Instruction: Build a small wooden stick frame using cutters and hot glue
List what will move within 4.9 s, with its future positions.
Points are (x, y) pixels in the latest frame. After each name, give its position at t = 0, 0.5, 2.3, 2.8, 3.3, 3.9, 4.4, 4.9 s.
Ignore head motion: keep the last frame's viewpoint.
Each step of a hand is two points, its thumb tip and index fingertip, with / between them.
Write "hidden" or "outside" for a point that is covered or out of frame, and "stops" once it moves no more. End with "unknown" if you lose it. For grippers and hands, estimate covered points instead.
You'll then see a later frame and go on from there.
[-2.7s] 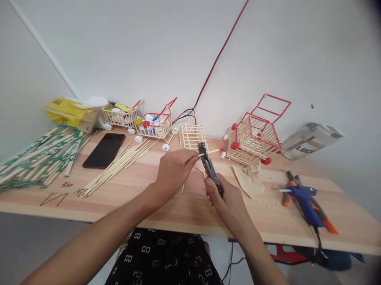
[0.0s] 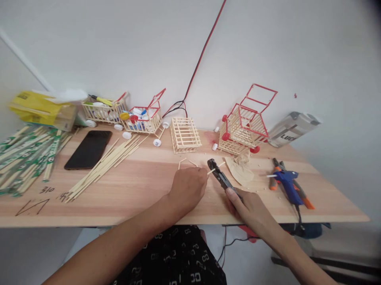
black cutters: (221, 177) (218, 178) (307, 183) stops
short wooden stick: (211, 171) (208, 171) (195, 173) (192, 182) (193, 185) (193, 188) (178, 179) (182, 180)
left hand: (206, 177)/(202, 181) (204, 177)/(200, 181) (198, 179)/(199, 184) (194, 188)/(196, 195) (196, 192)/(196, 199) (193, 195)/(197, 195) (179, 184)/(182, 188) (181, 185)/(184, 192)

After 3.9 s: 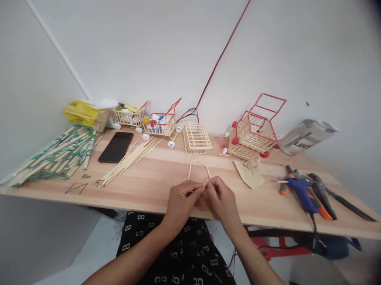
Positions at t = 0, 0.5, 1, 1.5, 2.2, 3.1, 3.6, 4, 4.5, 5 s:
short wooden stick: (205, 184) (192, 174) (196, 175) (199, 178) (210, 188) (212, 159) (205, 160) (208, 162) stops
left hand: (205, 188)/(208, 190) (193, 178)/(195, 182) (194, 179)/(197, 186) (198, 182)/(200, 188) (207, 190)/(209, 194) (216, 166)/(216, 159) (206, 163)/(208, 163) (208, 164)/(209, 166) stops
right hand: (209, 183)/(209, 191) (237, 173)/(235, 180) (239, 173)/(234, 179) (234, 173)/(230, 173) (212, 186)/(209, 179) (215, 161)/(212, 163) (225, 162)/(220, 161) (307, 186)/(307, 186) (336, 203)/(344, 200) (320, 193)/(324, 196)

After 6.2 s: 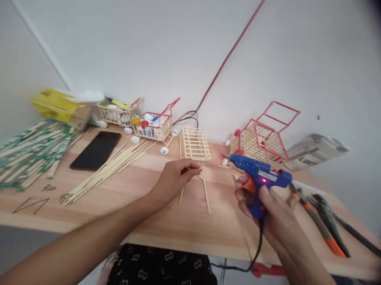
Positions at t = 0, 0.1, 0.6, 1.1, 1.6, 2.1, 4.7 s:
blue hot glue gun: (260, 177) (242, 171) (237, 168) (236, 171) (234, 172) (234, 172) hidden
short wooden stick: (200, 167) (200, 166) (195, 159) stops
left hand: (200, 171)/(202, 173) (198, 169)/(200, 171) (192, 163)/(194, 164) stops
right hand: (257, 184)/(244, 179) (243, 181)/(229, 177) (238, 175)/(224, 178) (239, 178)/(225, 185) (235, 178)/(227, 192) (234, 180)/(230, 196) unknown

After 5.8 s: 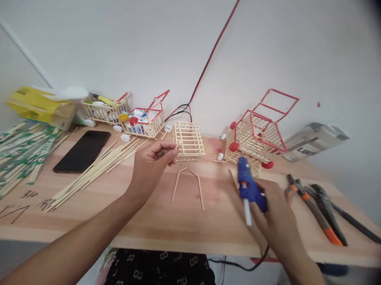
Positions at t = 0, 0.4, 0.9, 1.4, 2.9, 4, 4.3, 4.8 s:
blue hot glue gun: (248, 186) (322, 202) (309, 201) (308, 206) stops
short wooden stick: (177, 147) (189, 155) (194, 167) (199, 170) (212, 168) (203, 156) (193, 166) (188, 172)
angled wooden stick: (176, 185) (176, 185) (176, 185) (176, 185) (178, 183) (182, 176) (176, 173) (173, 178)
left hand: (179, 151)/(178, 149) (187, 159)/(187, 158) (193, 171)/(195, 169) (199, 177)/(193, 175) (167, 189)/(167, 193) (173, 173)/(175, 173) (173, 169)/(170, 167) (175, 166)/(178, 169)
right hand: (250, 197)/(250, 184) (310, 202)/(325, 206) (305, 201)/(313, 201) (200, 175)/(197, 170) (211, 171)/(209, 173) (202, 159)/(199, 165) (191, 168)/(188, 174) (187, 174)/(186, 179)

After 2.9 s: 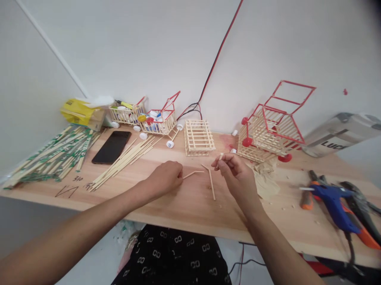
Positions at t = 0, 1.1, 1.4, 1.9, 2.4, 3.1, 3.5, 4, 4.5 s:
short wooden stick: (220, 158) (212, 148) (202, 156) (198, 161) (200, 161) (198, 161) (196, 161) (193, 161) (193, 162)
angled wooden stick: (189, 174) (192, 165) (187, 162) (184, 166) (181, 170) (180, 174) (181, 178) stops
left hand: (180, 178)/(180, 182) (185, 163)/(187, 164) (185, 159)/(182, 159) (187, 157)/(189, 159) (186, 161)/(189, 161) (187, 165)/(188, 167) (189, 168)/(191, 170) stops
right hand: (219, 161)/(218, 163) (210, 150)/(208, 155) (201, 158)/(198, 163) (198, 163)/(197, 167) (198, 164)/(199, 168) (199, 164)/(198, 166) (199, 163)/(197, 165) (195, 165)/(195, 167) (195, 165)/(195, 167)

